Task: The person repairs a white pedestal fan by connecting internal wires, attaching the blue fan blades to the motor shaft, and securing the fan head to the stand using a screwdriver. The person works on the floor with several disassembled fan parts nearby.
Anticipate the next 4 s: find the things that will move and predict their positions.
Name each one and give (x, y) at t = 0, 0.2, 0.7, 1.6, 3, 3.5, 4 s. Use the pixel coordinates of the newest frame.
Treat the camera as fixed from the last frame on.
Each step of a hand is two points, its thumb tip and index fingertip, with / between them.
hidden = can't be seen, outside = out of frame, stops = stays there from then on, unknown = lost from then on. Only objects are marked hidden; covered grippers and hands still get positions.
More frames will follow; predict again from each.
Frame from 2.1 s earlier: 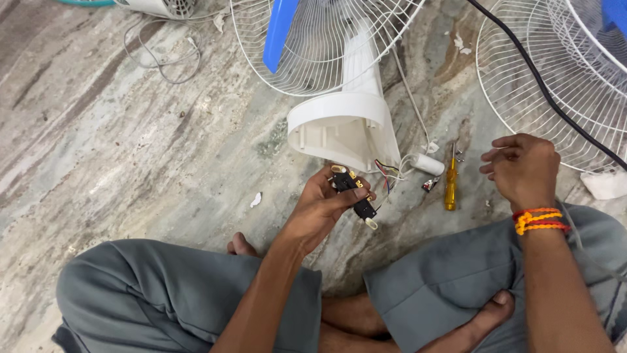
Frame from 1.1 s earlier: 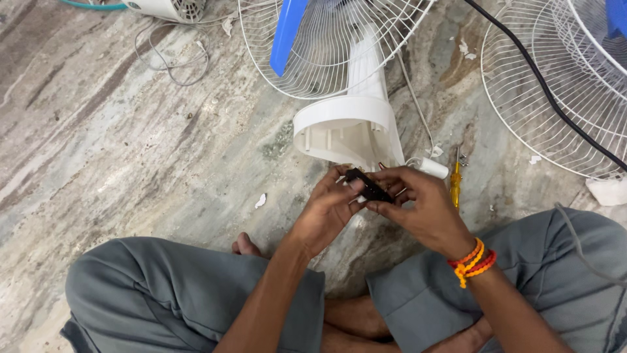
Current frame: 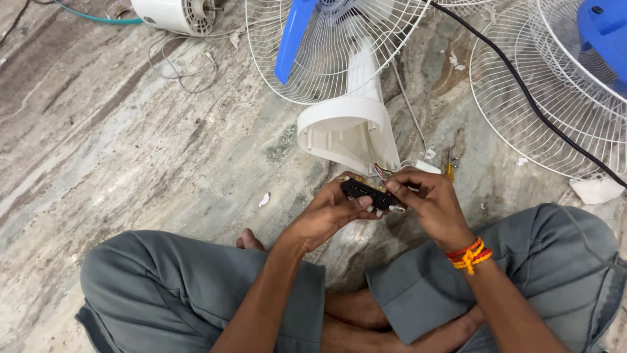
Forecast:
black push-button switch block: (370, 194) (370, 197) (373, 198) (407, 182) (438, 115) stops
white capacitor with wires: (426, 167) (426, 167) (426, 167) (426, 167) (426, 167) (389, 178) (384, 186)
left hand: (368, 198)/(371, 186) (369, 200)/(374, 189) (369, 205)/(372, 185) (368, 205)/(371, 181) (348, 172)/(349, 173) (361, 192)/(364, 167) (369, 188)/(371, 167)
right hand: (392, 186)/(386, 186) (420, 175)/(411, 167) (512, 145)/(515, 147) (428, 184)/(424, 172) (440, 135)/(440, 131) (385, 202)/(389, 164) (397, 191)/(386, 175)

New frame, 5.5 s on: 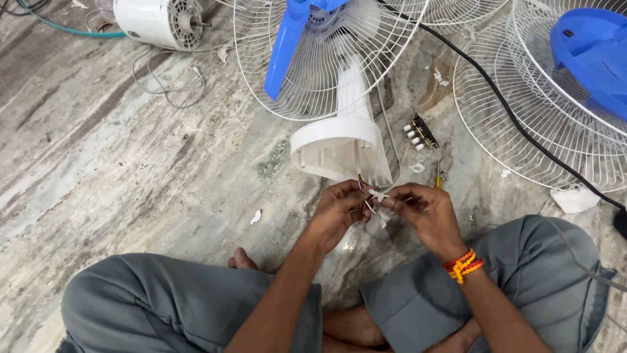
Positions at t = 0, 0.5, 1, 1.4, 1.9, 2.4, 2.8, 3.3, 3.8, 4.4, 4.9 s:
white fan with blue blades: (339, 67) (339, 67) (339, 67) (339, 67) (339, 67) (339, 67) (339, 67) (339, 67) (339, 67) (339, 67) (339, 26)
white capacitor with wires: (381, 209) (371, 223) (357, 229) (358, 230) (361, 224) (367, 221) (393, 201) (389, 190) (392, 203) (385, 201) (391, 201)
left hand: (367, 191)/(371, 193) (374, 193)/(372, 196) (370, 189)/(374, 194) (374, 192)/(374, 196) (363, 192)/(368, 189) (358, 188)/(369, 182) (352, 184)/(360, 183) (350, 179)/(361, 181) (354, 181)/(363, 187) (331, 180)/(330, 174) (330, 153)/(320, 137)
right hand: (391, 202)/(387, 196) (384, 202)/(378, 187) (394, 195)/(387, 188) (396, 194)/(387, 187) (382, 216)/(379, 196) (373, 222)/(375, 203) (396, 196)/(391, 182) (394, 196)/(391, 180) (394, 191)/(385, 197) (388, 201)/(398, 194) (362, 168)/(363, 160)

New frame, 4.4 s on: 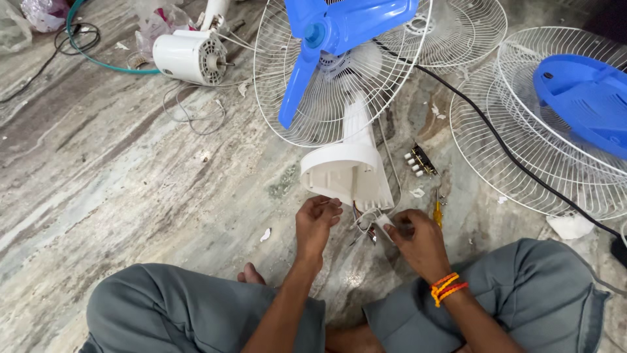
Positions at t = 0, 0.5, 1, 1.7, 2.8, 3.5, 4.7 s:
white fan with blue blades: (347, 90) (342, 72) (336, 64) (334, 66) (337, 69) (328, 66) (343, 75)
white capacitor with wires: (385, 226) (390, 226) (395, 226) hidden (355, 222) (372, 225) (438, 212)
left hand: (334, 205)/(333, 199) (334, 179)/(325, 165) (330, 174)/(330, 165) (331, 177)/(331, 169) (334, 179)/(333, 170) (309, 161)/(310, 152) (326, 188)/(338, 183)
right hand: (388, 225)/(397, 219) (363, 194)/(364, 186) (353, 178)/(354, 184) (354, 189)/(352, 195) (364, 203)/(367, 203) (390, 210)/(395, 199) (417, 157)/(405, 156)

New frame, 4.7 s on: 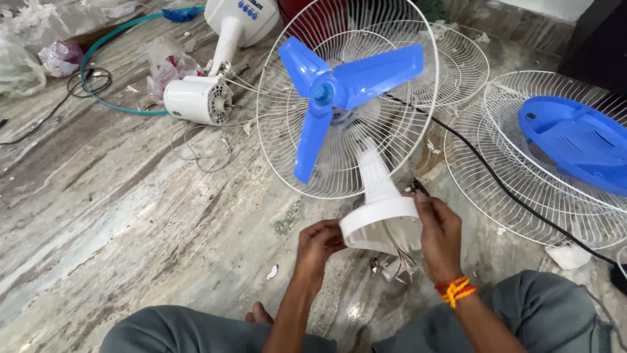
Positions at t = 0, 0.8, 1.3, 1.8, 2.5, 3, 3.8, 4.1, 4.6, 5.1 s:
white fan with blue blades: (353, 129) (353, 123) (357, 128) (373, 124) (359, 138) (358, 167) (343, 160) (344, 161) (347, 158) (332, 159)
left hand: (332, 230)/(343, 224) (334, 220)/(347, 225) (336, 198)/(338, 199) (271, 172)/(246, 162) (255, 189)/(252, 189) (252, 242)/(246, 251) (327, 173)/(328, 167) (327, 176)/(331, 177) (325, 179)/(321, 165) (304, 168)/(312, 160)
right hand: (420, 199)/(408, 198) (392, 159)/(404, 147) (395, 210)/(417, 196) (451, 205)/(462, 192) (452, 213)/(460, 197) (460, 199)/(479, 183) (314, 162)/(321, 149) (320, 160)/(325, 155) (298, 149)/(325, 144) (307, 158)/(337, 152)

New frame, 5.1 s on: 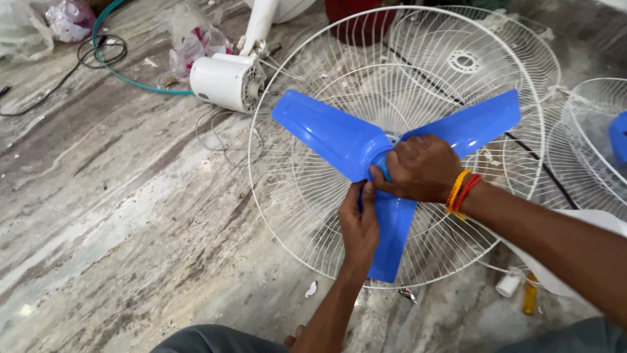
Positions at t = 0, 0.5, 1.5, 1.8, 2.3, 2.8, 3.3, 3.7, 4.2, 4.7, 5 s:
white fan with blue blades: (402, 176) (409, 181) (408, 186) (405, 189) (407, 191) (405, 184) (407, 177) (405, 180) (411, 168) (420, 173) (415, 172)
left hand: (369, 184)/(374, 174) (364, 180)/(371, 173) (366, 176)/(339, 163) (388, 169)/(363, 161) (378, 166)/(357, 170) (379, 140)/(354, 163) (372, 139)/(357, 155) (371, 133)/(357, 148) (403, 171)/(356, 135) (437, 163)/(361, 127) (441, 157)/(353, 128)
right hand: (372, 173)/(409, 170) (370, 176)/(403, 163) (381, 158)/(409, 137) (405, 166)/(421, 155) (401, 162)/(415, 155) (402, 162)/(417, 162) (398, 166)/(415, 160) (401, 160)/(419, 149) (451, 113)/(465, 112) (548, 224)/(545, 226) (528, 280)/(542, 296)

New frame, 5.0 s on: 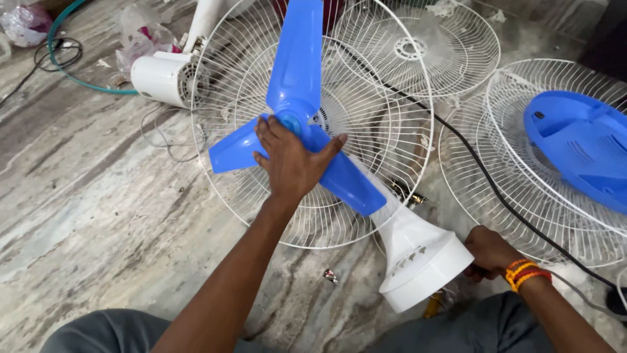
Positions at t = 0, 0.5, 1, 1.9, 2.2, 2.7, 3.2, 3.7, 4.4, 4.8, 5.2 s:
white fan with blue blades: (331, 157) (332, 157) (334, 155) (349, 143) (347, 139) (340, 152) (320, 189) (315, 188) (326, 186) (342, 182) (328, 170)
yellow screwdriver: (432, 306) (432, 306) (500, 235) (459, 126) (453, 91) (338, 138) (336, 175) (347, 144) (320, 113) (320, 106) (309, 95)
left hand: (343, 141)/(266, 119) (340, 135)/(272, 120) (270, 157)/(248, 153) (216, 161)/(236, 166) (219, 159)/(235, 161) (225, 153)/(238, 138) (199, 130)/(220, 146) (200, 135)/(203, 128) (278, 202)/(248, 157) (293, 153)/(295, 147) (276, 137)/(281, 132)
right hand: (459, 255)/(471, 269) (448, 269)/(456, 283) (512, 201)/(506, 212) (440, 134)/(470, 142) (455, 98)/(465, 94) (361, 152)/(373, 147) (359, 173)/(378, 175) (358, 148)/(371, 145) (325, 116)/(353, 128) (333, 114)/(356, 122) (327, 111)/(335, 117)

